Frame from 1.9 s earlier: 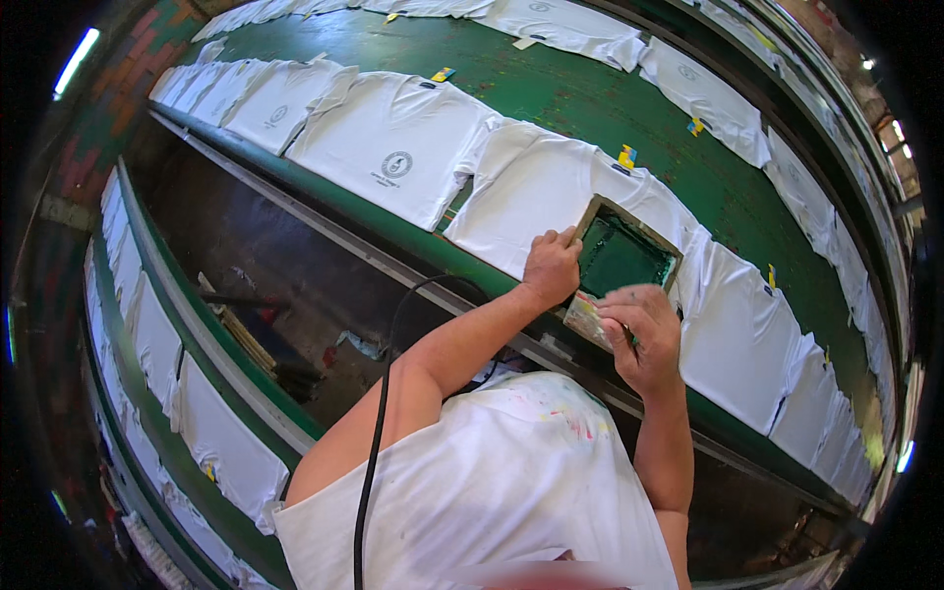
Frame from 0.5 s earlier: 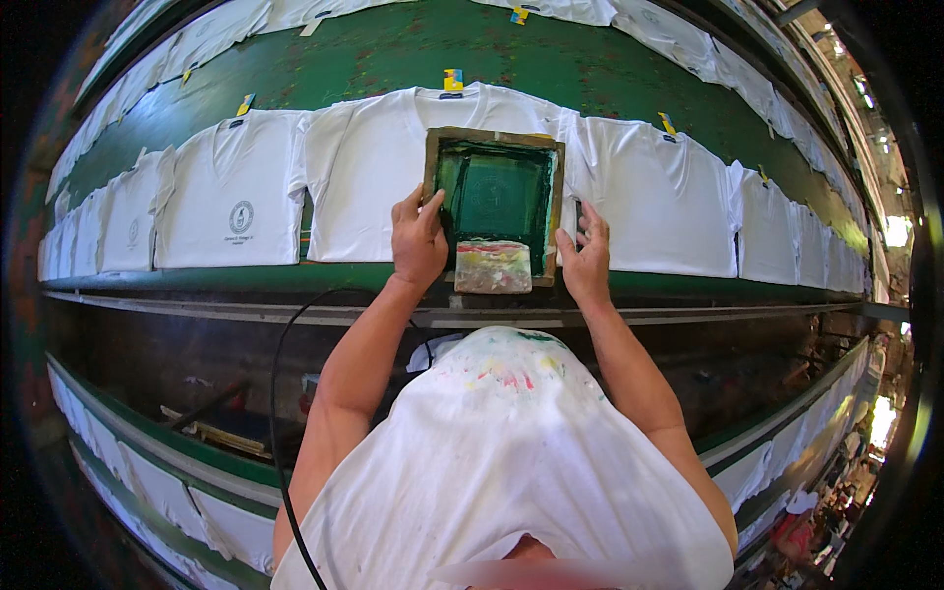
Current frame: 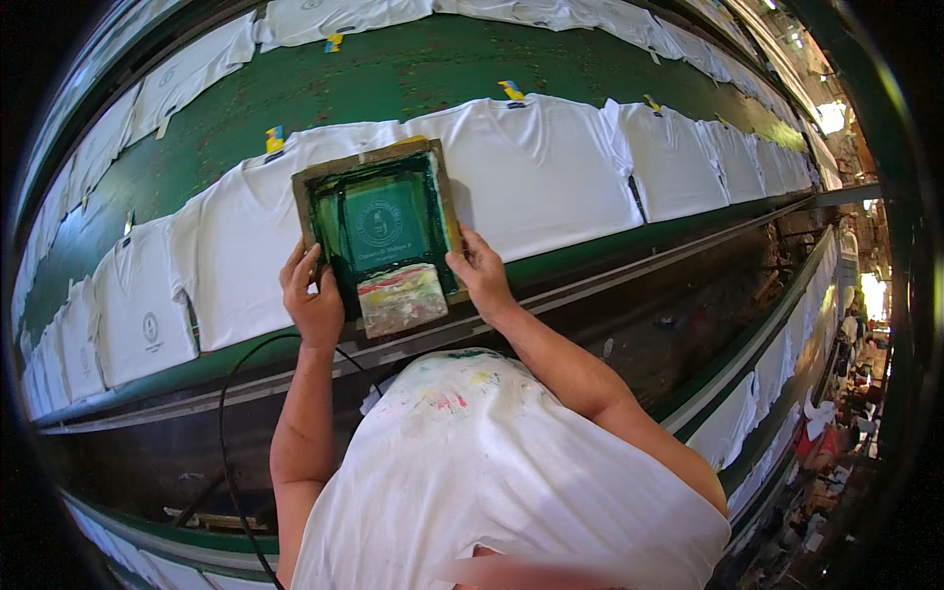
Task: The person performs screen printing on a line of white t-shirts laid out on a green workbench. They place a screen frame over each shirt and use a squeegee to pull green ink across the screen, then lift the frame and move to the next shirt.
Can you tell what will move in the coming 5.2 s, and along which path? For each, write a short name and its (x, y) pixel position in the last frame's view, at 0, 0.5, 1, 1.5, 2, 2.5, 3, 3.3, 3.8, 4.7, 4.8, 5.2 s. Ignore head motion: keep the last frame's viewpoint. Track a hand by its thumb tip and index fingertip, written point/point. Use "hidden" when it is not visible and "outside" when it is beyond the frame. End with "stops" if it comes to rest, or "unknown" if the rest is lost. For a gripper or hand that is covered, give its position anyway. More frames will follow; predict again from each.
wooden screen printing frame with green ink: (381, 229) (596, 211) (572, 204) (565, 206) (564, 206) (569, 204) (574, 201) (576, 201) (567, 203) stops
paint-stained squeegee: (401, 299) (618, 259) (597, 251) (586, 254) (579, 256) (574, 253) (566, 222) (578, 220) (550, 174) (547, 169) (548, 179) (565, 215)
left hand: (325, 268)/(319, 245) (555, 237)/(562, 213) (538, 230)/(541, 213) (531, 230)/(533, 216) (528, 228)/(528, 215) (520, 226)/(525, 204) (526, 231)/(530, 212) (531, 225)/(531, 218) (521, 225)/(523, 215) (521, 232)/(520, 217) (520, 234)/(520, 218) (522, 223)/(523, 211)
right hand: (448, 253)/(453, 222) (643, 233)/(637, 221) (617, 225)/(615, 210) (611, 226)/(609, 210) (609, 226)/(609, 210) (611, 263)/(606, 238) (599, 222)/(585, 216) (608, 216)/(594, 211) (586, 173)/(568, 165) (588, 174)/(569, 168) (590, 179)/(569, 172) (603, 204)/(584, 203)

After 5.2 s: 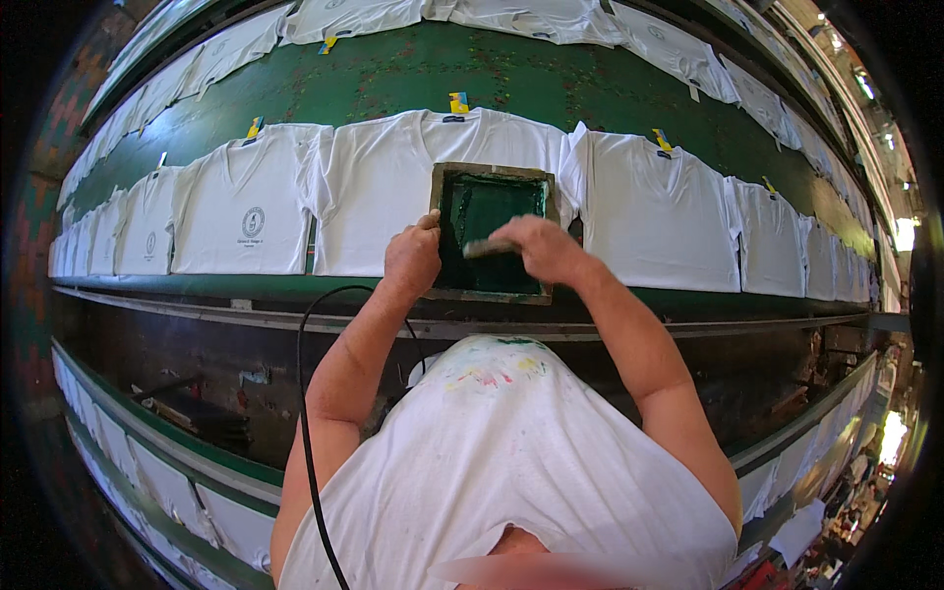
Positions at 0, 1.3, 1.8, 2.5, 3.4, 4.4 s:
wooden screen printing frame with green ink: (491, 232) (492, 230) (492, 232) (714, 263) (692, 245) (706, 247)
paint-stained squeegee: (491, 246) (489, 287) (486, 293) (707, 314) (688, 293) (703, 293)
left hand: (427, 243)/(436, 232) (434, 241)/(440, 217) (426, 247)/(438, 230) (677, 275)/(687, 262) (650, 254)/(653, 246) (639, 243)/(639, 220)
right hand: (521, 243)/(495, 236) (508, 298)/(506, 267) (537, 262)/(543, 240) (736, 289)/(735, 278) (709, 272)/(711, 256) (714, 292)/(720, 271)

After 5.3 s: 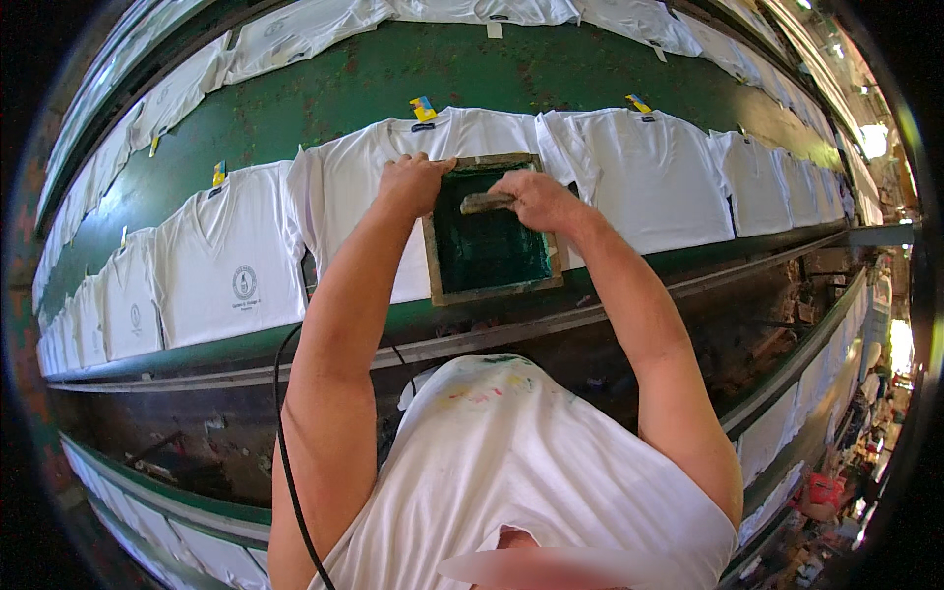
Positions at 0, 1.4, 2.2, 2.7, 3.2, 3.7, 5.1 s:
wooden screen printing frame with green ink: (490, 227) (486, 230) (483, 226) (485, 223) (483, 225) (488, 222) (698, 211)
paint-stained squeegee: (490, 201) (476, 189) (500, 283) (489, 241) (483, 214) (494, 282) (706, 258)
left hand: (423, 203)/(452, 162) (409, 200)/(439, 166) (408, 214)/(438, 165) (413, 214)/(421, 166) (416, 211)/(417, 177) (433, 244)/(425, 215) (667, 231)/(676, 215)
right hand: (513, 204)/(493, 196) (503, 187)/(477, 180) (519, 294)/(497, 281) (515, 244)/(493, 233) (512, 212)/(483, 205) (513, 297)/(491, 278) (725, 231)/(719, 221)

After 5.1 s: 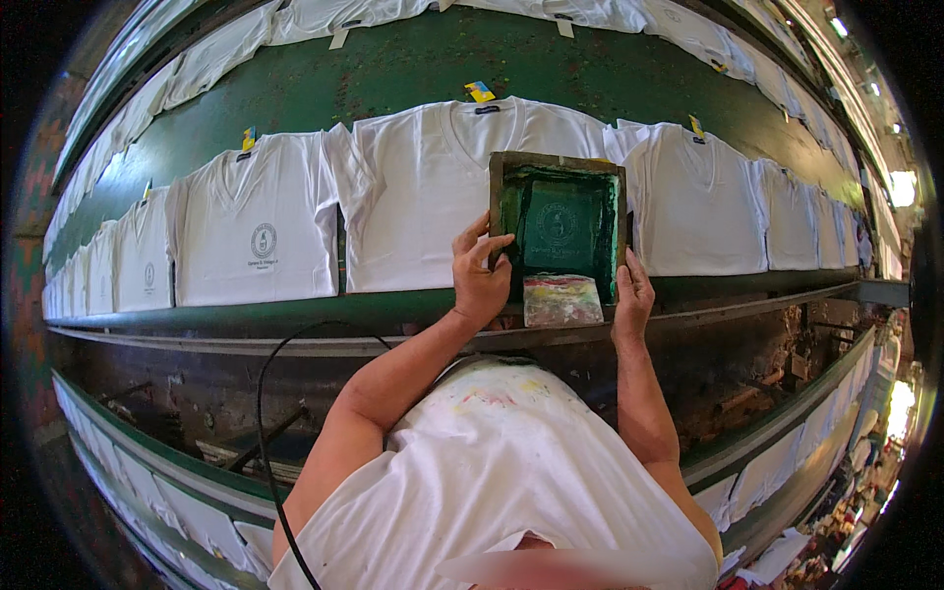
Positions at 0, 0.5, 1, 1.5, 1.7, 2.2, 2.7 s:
wooden screen printing frame with green ink: (558, 233) (545, 228) (540, 228) (538, 226) (543, 226) (550, 232) (545, 238)
paint-stained squeegee: (562, 301) (550, 292) (546, 295) (545, 294) (545, 294) (546, 276) (556, 201)
left hand: (498, 259)/(510, 238) (489, 254)/(494, 236) (483, 253)/(486, 239) (478, 250)/(479, 235) (470, 234)/(462, 202) (484, 207)/(507, 164) (511, 175)/(509, 170)
right hand: (623, 264)/(625, 248) (599, 260)/(608, 241) (593, 264)/(604, 241) (592, 262)/(604, 239) (596, 272)/(611, 242) (572, 291)/(556, 271) (580, 205)/(558, 192)

